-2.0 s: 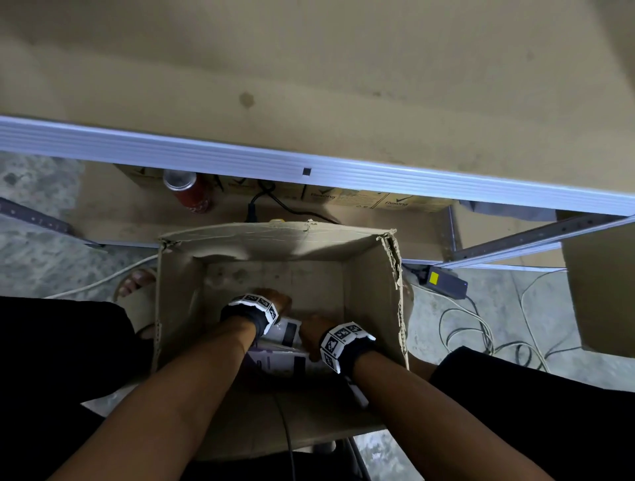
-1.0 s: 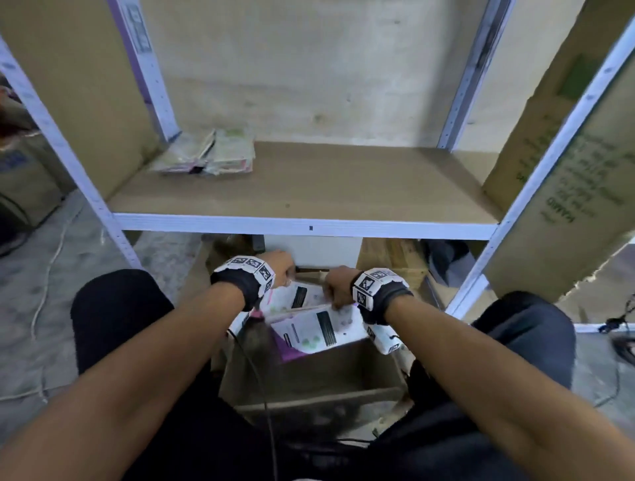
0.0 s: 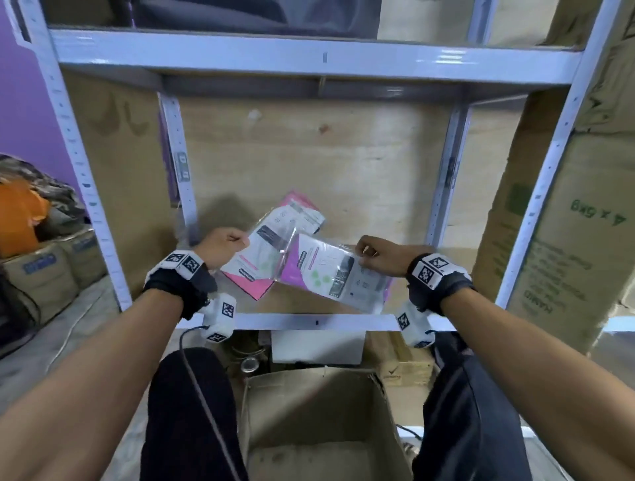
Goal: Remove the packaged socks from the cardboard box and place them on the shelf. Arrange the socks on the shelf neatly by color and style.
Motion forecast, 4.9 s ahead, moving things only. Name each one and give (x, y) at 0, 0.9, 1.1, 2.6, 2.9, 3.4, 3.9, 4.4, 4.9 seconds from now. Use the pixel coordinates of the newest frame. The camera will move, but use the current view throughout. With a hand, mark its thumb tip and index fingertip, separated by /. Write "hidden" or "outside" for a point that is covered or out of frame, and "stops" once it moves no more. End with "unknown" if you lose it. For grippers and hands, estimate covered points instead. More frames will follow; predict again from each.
pink and white sock packet: (272, 243) (216, 247) (207, 247) stops
purple and white sock packet: (333, 272) (251, 240) (251, 247) (318, 231) (320, 246) (317, 234) (302, 243) (319, 255) (323, 257)
right hand: (362, 260)/(359, 257) (265, 246)/(261, 247) (263, 250)/(264, 253) (321, 235)/(328, 234) (326, 253)/(330, 251) (320, 245)/(322, 239) (323, 247)/(323, 249) (341, 263)/(340, 266) (346, 262)/(345, 263)

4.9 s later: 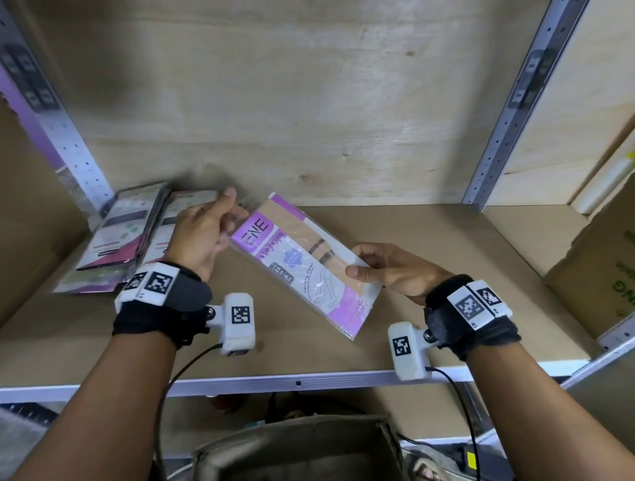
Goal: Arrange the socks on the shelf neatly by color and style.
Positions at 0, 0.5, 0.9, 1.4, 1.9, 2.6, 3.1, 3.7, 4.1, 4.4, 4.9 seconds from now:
purple and white sock packet: (307, 265) (306, 277) (313, 267) (321, 237) (322, 246) (330, 269) (404, 251) (440, 245) (452, 245) stops
left hand: (232, 189)/(243, 213) (242, 197)/(238, 229) (199, 182)/(237, 207) (314, 254)/(313, 251) (313, 280)/(300, 258) (321, 290)/(316, 280) (405, 273)/(399, 261) (447, 263)/(443, 256) (353, 239)/(353, 246) (222, 222)/(227, 241) (110, 242)/(117, 258)
right hand: (349, 272)/(347, 272) (350, 282)/(345, 281) (356, 277)/(351, 271) (342, 258)/(346, 256) (335, 272)/(345, 263) (347, 284)/(356, 267) (424, 267)/(428, 255) (462, 263)/(466, 251) (409, 250)/(403, 243) (319, 248)/(318, 248) (169, 243)/(213, 220)

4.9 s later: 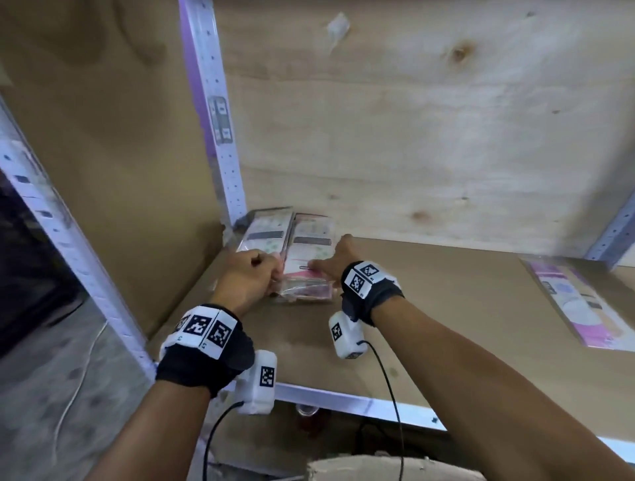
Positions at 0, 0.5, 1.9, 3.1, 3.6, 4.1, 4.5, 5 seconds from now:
pink packet of beige stockings: (310, 248) (366, 280) (468, 320) (443, 310) (441, 296) (444, 270) (447, 268) (456, 278)
left hand: (275, 256)/(280, 270) (338, 289)/(344, 259) (405, 247)/(401, 277) (388, 239)/(394, 260) (360, 223)/(382, 247) (428, 255)/(425, 272) (419, 254)/(417, 272) (440, 281)/(431, 291)
right hand: (304, 262)/(337, 246) (385, 284)/(388, 275) (496, 295)/(499, 318) (468, 295)/(488, 309) (469, 285)/(478, 299) (463, 272)/(450, 278) (465, 297)/(454, 285) (478, 301)/(470, 298)

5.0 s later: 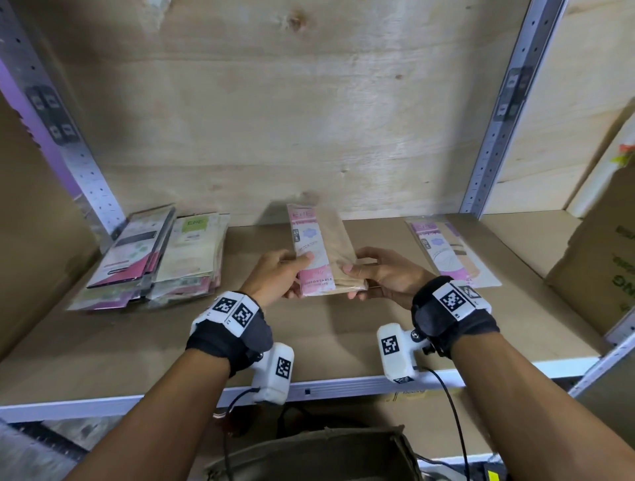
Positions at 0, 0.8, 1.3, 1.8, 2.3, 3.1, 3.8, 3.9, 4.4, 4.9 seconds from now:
pink packet of beige stockings: (324, 249) (376, 265) (393, 257) (384, 248) stops
green packet of pink socks: (189, 248) (189, 248) (189, 248) (189, 248) (189, 248) (224, 254) (302, 259) (317, 267) (306, 286) (305, 253)
left hand: (310, 254)/(308, 266) (369, 296)/(364, 284) (386, 280)/(383, 271) (351, 260)/(346, 258) (171, 245)/(173, 253) (187, 253)/(186, 259) (288, 243)/(290, 237) (302, 248)/(304, 244) (267, 220)/(269, 235) (276, 228)/(280, 260)
right hand: (341, 267)/(341, 266) (402, 293)/(406, 275) (424, 280)/(419, 269) (412, 265)/(406, 261) (233, 251)/(240, 253) (251, 250)/(258, 244) (324, 251)/(333, 244) (330, 254)/(339, 259) (325, 274)/(325, 275) (325, 235)/(329, 256)

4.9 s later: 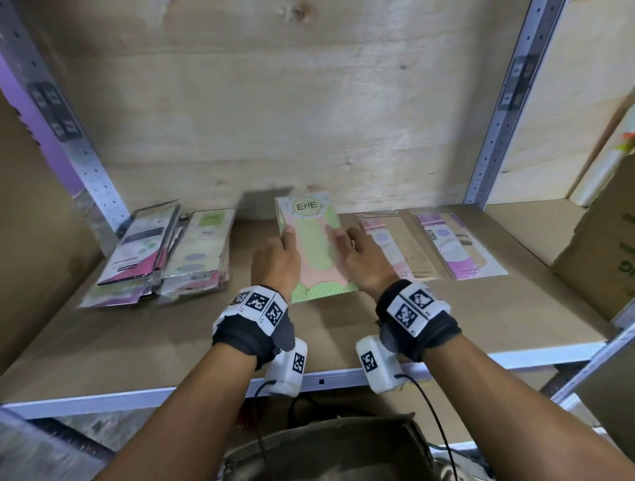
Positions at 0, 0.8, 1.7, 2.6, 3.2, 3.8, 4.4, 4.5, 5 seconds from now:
green packet of pink socks: (316, 246) (326, 256) (333, 259) (323, 249) stops
green packet of lavender socks: (201, 243) (201, 243) (201, 243) (201, 243) (201, 243) (244, 229) (296, 253) (312, 263) (318, 254)
left hand: (285, 222)/(289, 253) (314, 266)/(309, 268) (323, 269)/(312, 264) (266, 236)/(263, 234) (165, 242)/(169, 241) (245, 216)/(244, 230) (285, 241)/(291, 235) (300, 246)/(306, 241) (278, 216)/(289, 249)
right hand: (335, 228)/(339, 249) (345, 240)/(347, 253) (342, 257)/(347, 250) (326, 250)/(318, 253) (194, 259)/(222, 254) (275, 248)/(277, 236) (330, 239)/(332, 246) (330, 237)/(337, 258) (344, 226)/(337, 246)

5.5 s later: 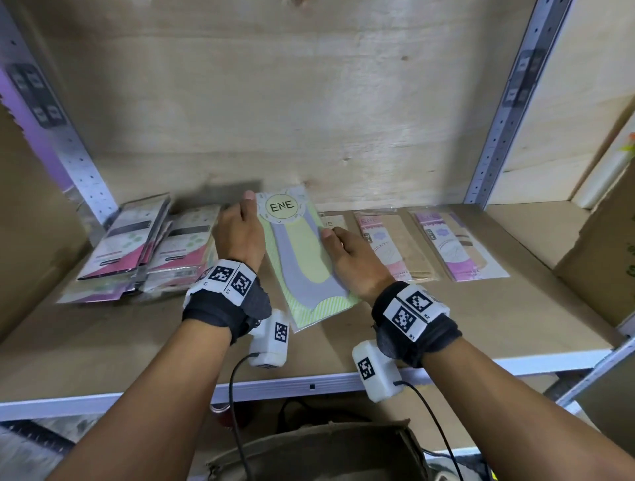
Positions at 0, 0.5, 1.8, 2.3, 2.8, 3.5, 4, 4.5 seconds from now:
green packet of lavender socks: (304, 257) (321, 271) (300, 223) (316, 231) (332, 238) (331, 247) (320, 242) (320, 242)
left hand: (244, 189)/(254, 222) (275, 193)/(276, 226) (265, 201)/(263, 236) (303, 248)/(297, 247) (312, 263)/(304, 250) (309, 271)/(309, 263) (212, 239)/(221, 236) (123, 264)/(125, 263)
right hand: (323, 225)/(319, 250) (339, 209)/(328, 212) (334, 213)/(315, 220) (340, 223)/(340, 244) (347, 255)/(358, 245) (347, 265)/(357, 255) (287, 251)/(285, 254) (183, 261)/(213, 253)

